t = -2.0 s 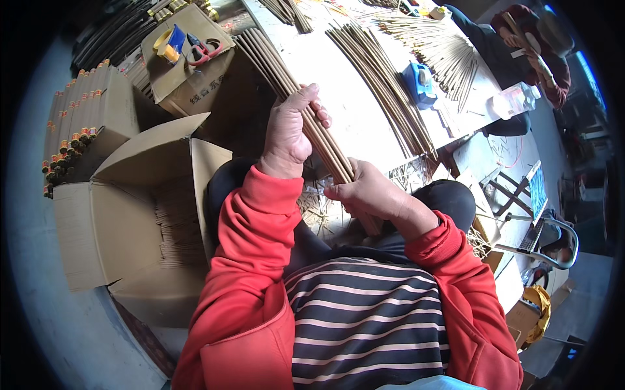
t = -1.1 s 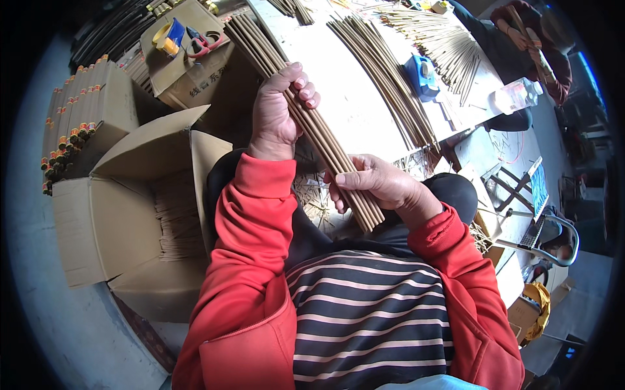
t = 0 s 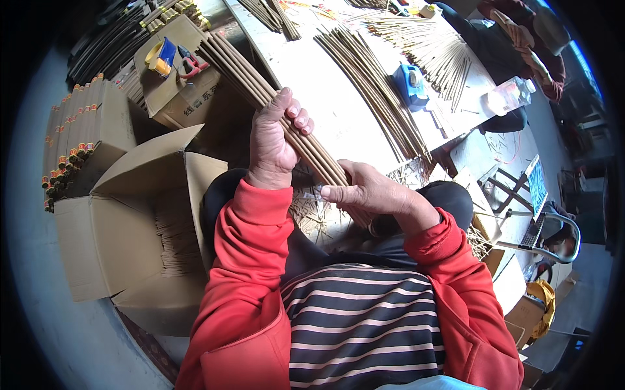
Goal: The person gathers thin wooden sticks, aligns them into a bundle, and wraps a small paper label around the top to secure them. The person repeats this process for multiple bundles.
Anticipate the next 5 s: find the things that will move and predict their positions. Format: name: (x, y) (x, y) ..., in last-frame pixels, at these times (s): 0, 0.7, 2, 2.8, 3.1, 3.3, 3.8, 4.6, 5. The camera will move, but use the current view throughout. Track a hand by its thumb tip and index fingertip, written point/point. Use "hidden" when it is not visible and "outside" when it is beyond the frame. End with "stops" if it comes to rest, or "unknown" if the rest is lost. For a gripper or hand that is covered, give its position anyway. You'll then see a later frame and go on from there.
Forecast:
bundle of thin wooden sticks: (294, 134) (297, 135) (297, 138) (298, 139) (301, 149) (296, 140) (372, 69) (354, 155) (363, 194)
left hand: (281, 88)/(282, 107) (273, 86)/(282, 99) (281, 89)/(286, 104) (286, 90)/(282, 98) (275, 87)/(272, 96) (279, 84)/(267, 89) (425, 85)/(410, 76) (333, 37)/(331, 48) (309, 41)/(315, 64)
right hand: (326, 186)/(330, 181) (378, 120)/(383, 115) (340, 186)/(328, 162) (319, 199)/(323, 189) (324, 212)/(329, 203) (327, 201)/(332, 188) (336, 127)/(339, 115) (355, 223)/(360, 209) (367, 264)/(368, 252)

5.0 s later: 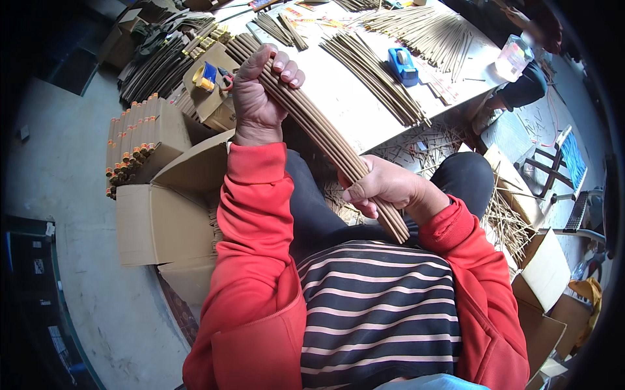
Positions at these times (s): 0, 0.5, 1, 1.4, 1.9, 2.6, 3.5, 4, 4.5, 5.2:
bundle of thin wooden sticks: (320, 131) (326, 136) (320, 139) (314, 137) (310, 143) (307, 147) (307, 136) (311, 126) (307, 44) (321, 44)
left hand: (263, 48)/(269, 59) (315, 92)/(307, 100) (304, 94)/(298, 100) (301, 96)/(296, 97) (249, 81)/(247, 86) (244, 88)/(241, 84) (246, 73)/(242, 77) (240, 36)/(250, 18) outside outside
right hand: (346, 199)/(350, 192) (346, 189)/(351, 179) (348, 193)/(355, 183) (352, 186)/(359, 173) (359, 181)/(365, 172) (359, 195)/(364, 184) (358, 181)/(366, 172) (350, 183)/(353, 171) (328, 103)/(336, 97) (331, 104)/(335, 96)

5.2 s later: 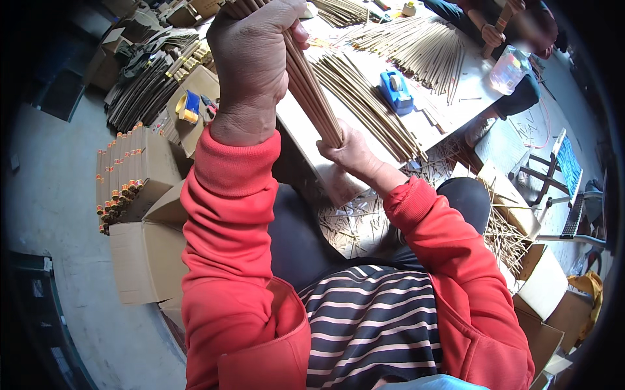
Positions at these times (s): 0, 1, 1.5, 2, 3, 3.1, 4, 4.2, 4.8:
bundle of thin wooden sticks: (306, 86) (273, 117) (306, 104) (310, 98) (313, 97) (313, 97) (390, 140) (404, 124) (399, 154)
left hand: (287, 1)/(283, 9) (210, 34)/(204, 43) (323, 85)/(311, 86) (327, 80)/(318, 79) (349, 113)/(338, 111) (351, 121)/(340, 119) (383, 192)/(384, 176) (391, 156)/(376, 137) (398, 191)/(397, 180)
right hand: (319, 145)/(323, 135) (332, 179)/(341, 168) (325, 153)/(332, 147) (326, 145)/(331, 137) (326, 152)/(326, 138) (320, 161)/(320, 139) (378, 120)/(389, 127) (389, 102)/(395, 118) (402, 118)/(410, 128)

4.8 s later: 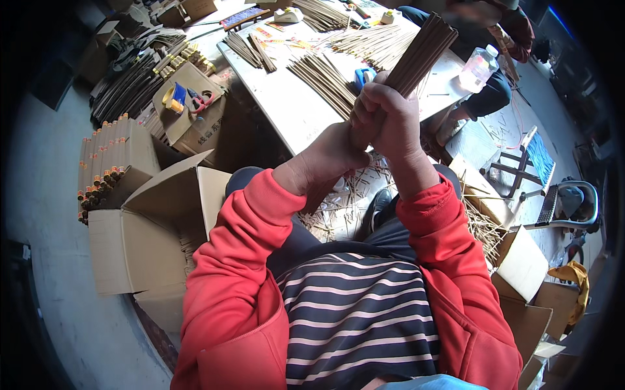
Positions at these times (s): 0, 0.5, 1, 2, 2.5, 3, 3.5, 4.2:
bundle of thin wooden sticks: (369, 122) (378, 125) (392, 135) (357, 68) (332, 107) (311, 98) stops
narrow red and yellow paper label: hidden hidden hidden hidden hidden (390, 99) (355, 89) (397, 112)
left hand: (370, 158)/(369, 151) (373, 162)/(372, 144) (383, 170)/(382, 154) (358, 100)/(344, 85) (337, 121)/(330, 115) (330, 123)/(322, 120) (333, 113)/(326, 106) (338, 118)/(331, 109)
right hand: (370, 87)/(378, 96) (386, 86)/(387, 96) (401, 93)/(406, 106) (339, 47)/(345, 53) (407, 8)/(396, 7) (388, 97)/(391, 95) (388, 95)/(388, 91) (394, 102)/(399, 101)

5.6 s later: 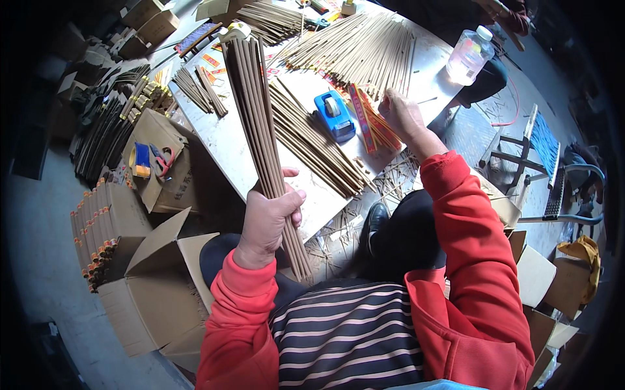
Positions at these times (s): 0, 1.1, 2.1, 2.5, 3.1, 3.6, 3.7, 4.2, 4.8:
bundle of thin wooden sticks: (269, 168) (263, 170) (258, 173) (258, 175) (254, 201) (259, 200) (276, 208) (303, 232) (306, 238)
red paper label with green emblem: hidden (367, 107) (361, 107) (370, 107) (298, 193) (312, 222) (314, 221) (306, 243) (308, 250)
left hand: (302, 193)/(295, 174) (297, 193)/(290, 177) (290, 195)/(284, 182) (290, 194)/(284, 182) (287, 216)/(275, 173) (296, 227)/(289, 216) (302, 232)/(299, 218) (316, 263)/(316, 242) (321, 271)/(320, 253)
right hand: (385, 105)/(386, 103) (370, 107)/(371, 112) (364, 98)/(362, 102) (369, 97)/(363, 98) (322, 197)/(304, 174) (318, 237)/(306, 199) (314, 237)/(310, 207) (307, 251)/(314, 245) (302, 260)/(318, 259)

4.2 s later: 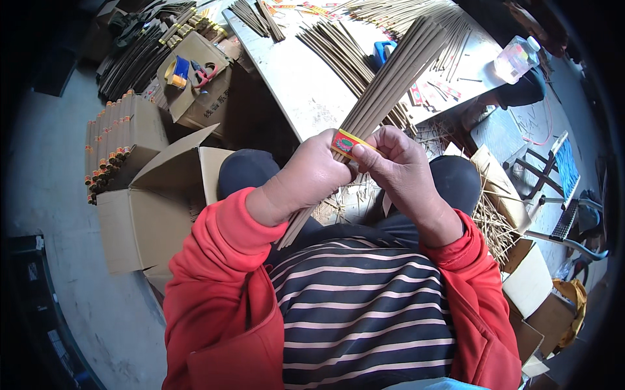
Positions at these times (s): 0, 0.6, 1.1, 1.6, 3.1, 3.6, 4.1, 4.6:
bundle of thin wooden sticks: (352, 135) (350, 146) (354, 150) (358, 147) (354, 144) (357, 140) (377, 153) (390, 159)
red paper label with green emblem: (352, 146) (349, 158) (354, 165) (359, 163) (353, 156) (350, 163) (359, 182) (366, 187)
left hand: (355, 171)/(358, 153) (356, 184)/(357, 169) (356, 186)/(355, 163) (337, 144)/(362, 176) (335, 140)/(353, 162) (333, 145)/(359, 166) (347, 156)/(330, 126) (354, 155)/(376, 182)
right hand: (355, 147)/(359, 150) (345, 160)/(357, 170) (348, 168)/(360, 176) (350, 168)/(359, 176) (349, 166)/(358, 173) (352, 169)/(339, 166) (368, 187)/(345, 157) (376, 195)/(355, 132)

